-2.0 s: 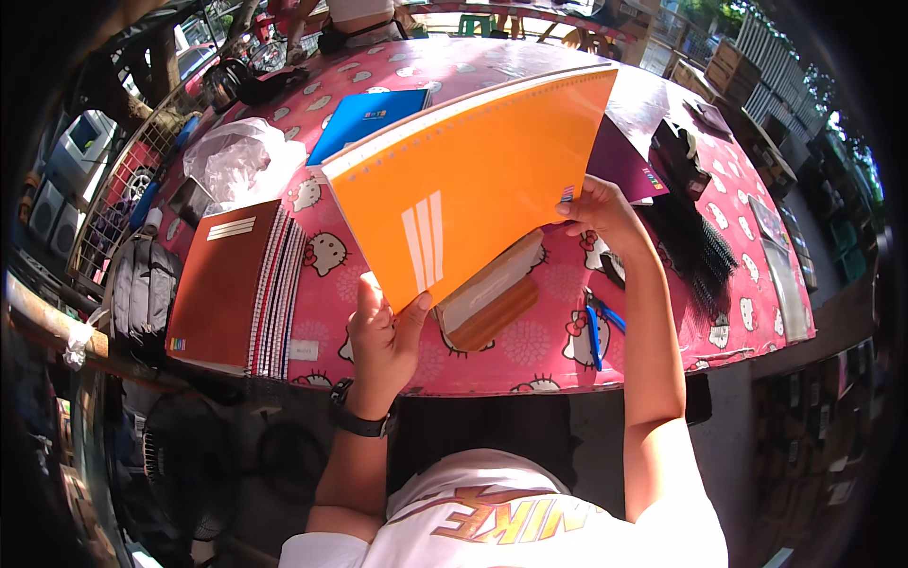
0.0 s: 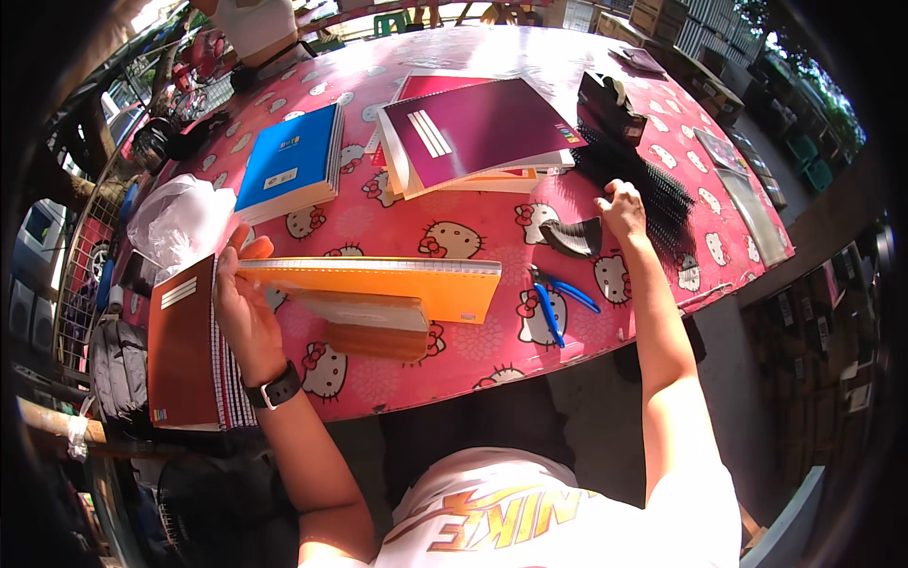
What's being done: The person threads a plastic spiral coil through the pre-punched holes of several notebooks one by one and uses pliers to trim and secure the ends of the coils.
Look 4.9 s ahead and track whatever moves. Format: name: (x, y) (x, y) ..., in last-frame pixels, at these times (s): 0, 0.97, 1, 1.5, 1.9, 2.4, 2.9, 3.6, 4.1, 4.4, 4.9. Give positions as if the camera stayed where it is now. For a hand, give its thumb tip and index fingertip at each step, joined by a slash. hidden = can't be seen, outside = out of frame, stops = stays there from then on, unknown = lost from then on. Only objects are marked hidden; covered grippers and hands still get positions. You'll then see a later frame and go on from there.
orange notebook: (376, 288) (346, 272) (352, 270) (350, 269) (342, 277) (341, 278) (343, 289) (372, 287) (343, 277) (340, 272) (357, 275)
black spiral coil: hidden (610, 260) (601, 324) (562, 267) (554, 274) (548, 274) (545, 301) (541, 312) (555, 277) stops
left hand: (225, 252)/(238, 226) (505, 274)/(463, 221) (502, 271)/(464, 232) (482, 272)/(484, 247) (475, 290)/(482, 268) (472, 291)/(481, 279) (466, 316)/(473, 308) (463, 328)/(472, 318) (464, 296)/(476, 291) (461, 282)/(470, 273) (463, 316)/(472, 312)
right hand: (595, 199)/(608, 189) (614, 202)/(595, 168) (593, 238)/(561, 197) (546, 269)/(525, 242) (541, 269)/(514, 257) (533, 271)/(509, 261) (539, 301)/(503, 291) (541, 308)/(501, 300) (522, 300)/(500, 271) (522, 293)/(505, 267) (522, 283)/(509, 257)

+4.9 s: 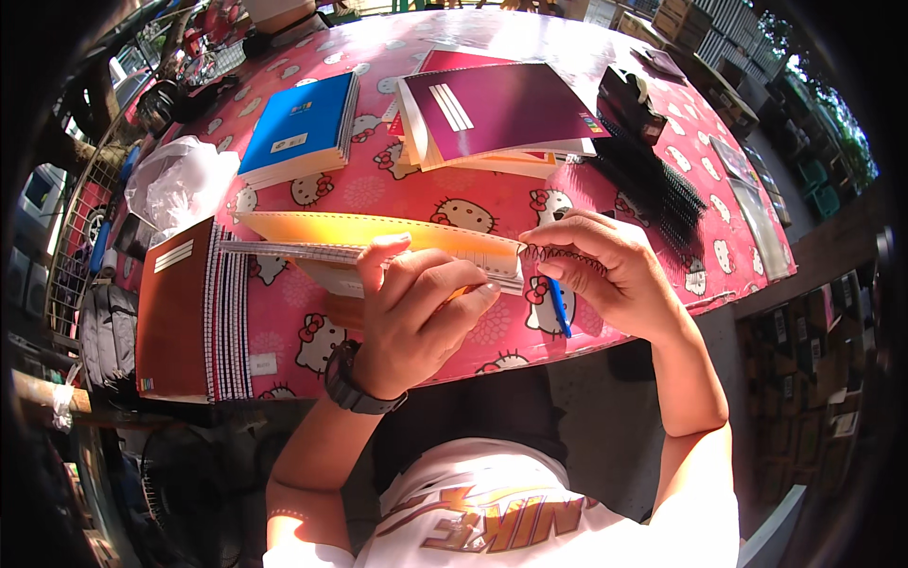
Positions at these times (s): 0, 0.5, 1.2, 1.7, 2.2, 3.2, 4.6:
orange notebook: (369, 244) (372, 259) (355, 255) (365, 231) (354, 244) (340, 253) (327, 246)
black spiral coil: (582, 260) (570, 287) (574, 281) (578, 248) (590, 253) (586, 310) (544, 287)
black rubber grip pad: (578, 227) (578, 227) (578, 227) hidden hidden (572, 224) (512, 227)
left hand: (478, 297)/(490, 292) (476, 318)/(487, 311) (480, 293)/(488, 287) (501, 235)/(502, 218) (497, 254)/(497, 226) (507, 300)/(508, 272) (439, 250)/(400, 226)
right hand: (543, 267)/(533, 239) (540, 302)/(519, 277) (543, 299)/(526, 276) (550, 238)/(536, 213) (550, 250)/(556, 241) (558, 230)/(581, 214) (543, 212)/(481, 228)

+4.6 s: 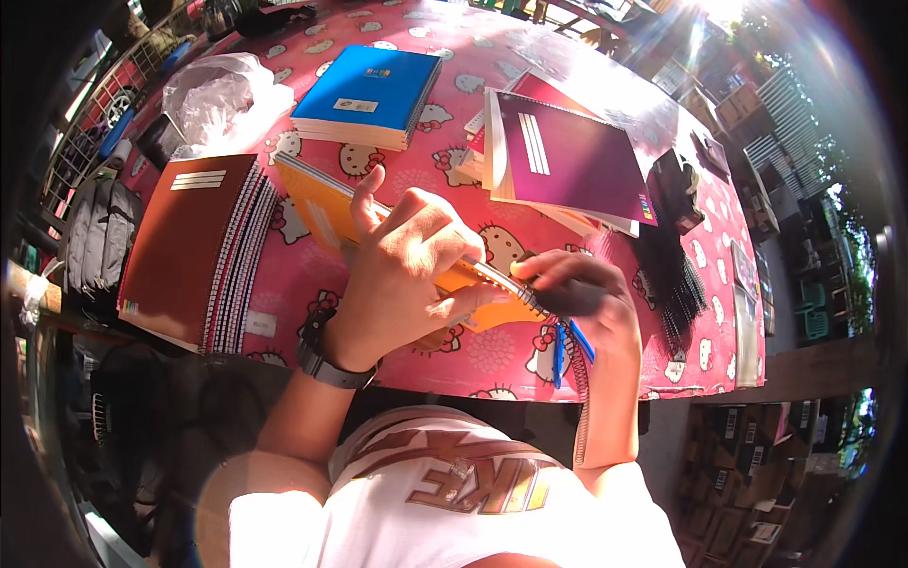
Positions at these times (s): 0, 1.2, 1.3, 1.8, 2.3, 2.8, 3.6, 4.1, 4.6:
orange notebook: (390, 248) (416, 263) (414, 256) (400, 260) (395, 253) (409, 259) (412, 254) (416, 256) (452, 248)
black spiral coil: (579, 362) (545, 311) (529, 284) (525, 302) (509, 285) (501, 276) (456, 259) (444, 253) (487, 221)
black rubber grip pad: (567, 298) (471, 243) (478, 227) (459, 190) (440, 180) (416, 187) (284, 185) (240, 189) (553, 152)
left hand: (498, 294)/(471, 259) (464, 263)/(439, 175) (439, 258)/(418, 181) (426, 257)/(403, 181) (348, 195)/(265, 141) (315, 201)/(317, 182) (318, 188)/(314, 153) (319, 195)/(319, 158) (387, 262)/(373, 203)
right hand: (607, 305)/(538, 286) (522, 252)/(483, 233) (535, 230)/(495, 216) (524, 199)/(464, 182) (531, 189)/(454, 179) (509, 177)/(440, 177) (414, 135)/(367, 154) (382, 131)/(344, 151) (560, 158)/(572, 138)

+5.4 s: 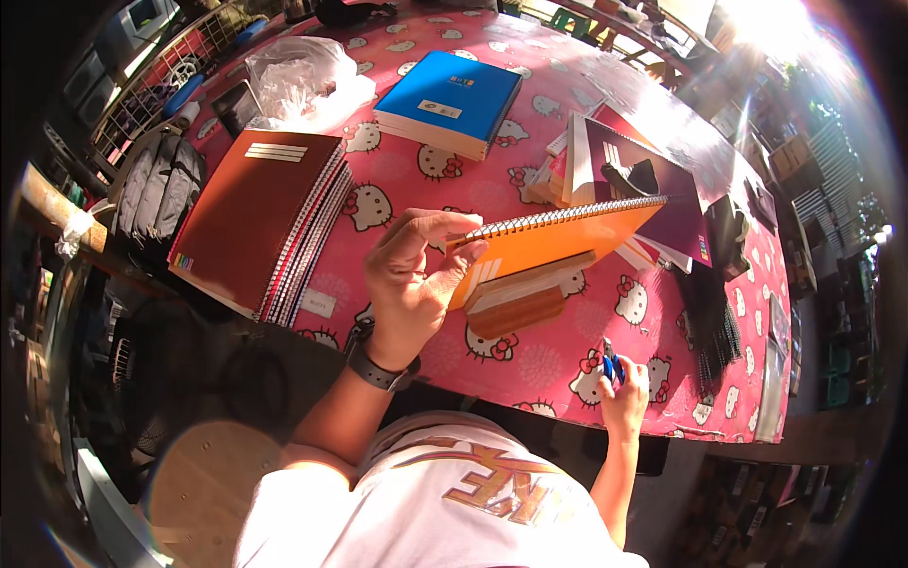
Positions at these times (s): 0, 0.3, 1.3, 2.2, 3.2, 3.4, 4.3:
orange notebook: (546, 248) (542, 253) (541, 254) (251, 215) (252, 208) stops
black spiral coil: (560, 216) (552, 223) (553, 232) (285, 226) (314, 227) stops
blue-handled pliers: (611, 365) (504, 333) (548, 344) hidden hidden (627, 360) (627, 360)
left hand: (482, 249)/(475, 224) (472, 255)/(463, 238) (464, 246)/(456, 218) (191, 195)/(183, 190) (355, 171)/(356, 133) (505, 164)/(498, 160) (575, 174)/(565, 166)
right hand: (602, 380)/(621, 357) (504, 362)/(526, 306) (543, 349)/(550, 301) (605, 340)/(612, 314) (602, 556)/(613, 529) (652, 167)/(669, 126) (717, 243)/(726, 245)

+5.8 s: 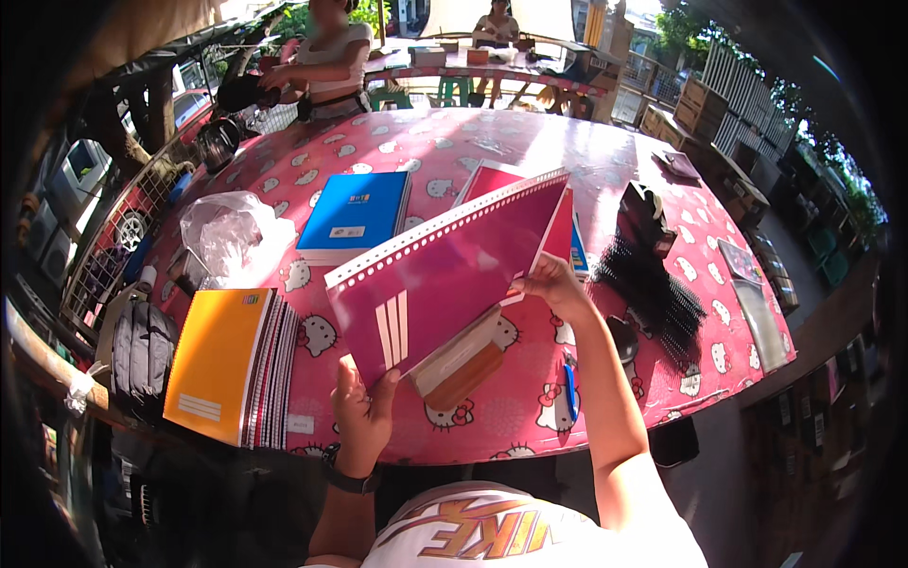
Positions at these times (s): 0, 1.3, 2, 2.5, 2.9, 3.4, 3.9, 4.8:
purple notebook: (447, 277) (405, 345) (403, 350) (408, 343) (408, 342) (396, 343) (406, 346) (389, 348)
black spiral coil: hidden hidden hidden (656, 266) (561, 348) (556, 348) (567, 355) (611, 391)
left hand: (393, 368)/(377, 358) (297, 318)/(308, 308) (279, 303)/(288, 282) (520, 364)/(511, 306) (505, 356)/(511, 318) (487, 353)/(494, 345) (499, 364)/(508, 360) (518, 370)/(510, 360)
right hand: (516, 284)/(509, 264) (498, 346)/(513, 322) (615, 309)/(625, 302) (654, 267)/(655, 238) (548, 356)/(540, 331) (538, 356)/(531, 337) (554, 360)/(543, 345) (605, 377)/(613, 330)

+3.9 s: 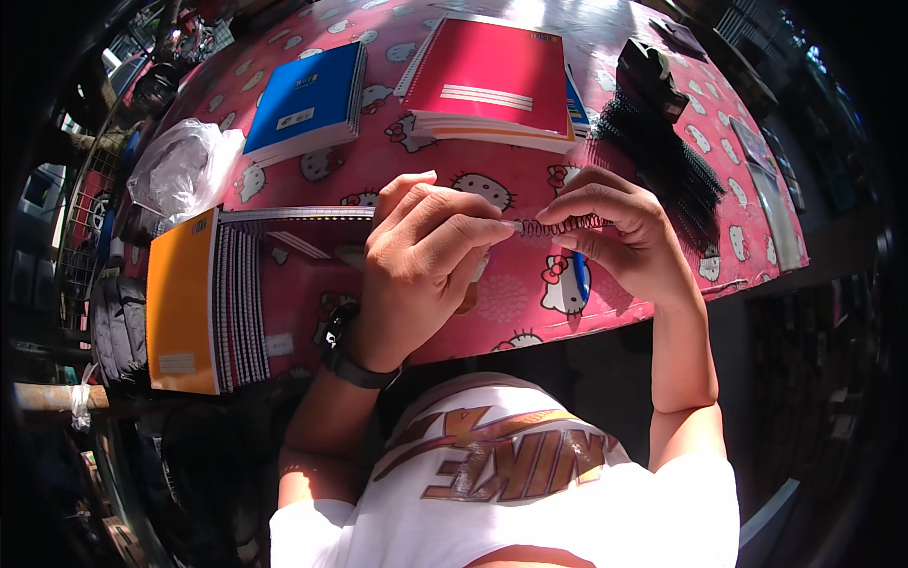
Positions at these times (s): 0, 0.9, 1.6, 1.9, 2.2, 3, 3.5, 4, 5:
purple notebook: (348, 231) (346, 238) (343, 245) (342, 240) (343, 239) (322, 245) (368, 250) (390, 251) (376, 236)
black spiral coil: (579, 223) (642, 275) (648, 298) (602, 251) (608, 289) (592, 273) (529, 247) (503, 225) (430, 221)
black rubber grip pad: hidden (629, 211) (619, 203) (529, 212) (505, 203) (450, 220) (418, 192) (384, 187) (243, 209)
left hand: (488, 238)/(498, 231) (515, 245)/(502, 231) (518, 247)/(506, 224) (516, 249)/(501, 227) (516, 261)/(498, 238) (455, 248)/(415, 193) (414, 243)/(373, 194) (381, 235)/(333, 193) (283, 219)/(253, 188)
right hand: (562, 230)/(546, 209) (617, 250)/(624, 196) (677, 212)/(610, 186) (633, 207)/(520, 196) (617, 217)/(512, 196) (594, 240)/(494, 218) (467, 206)/(463, 189) (437, 185)/(436, 174) (377, 126)/(345, 139)

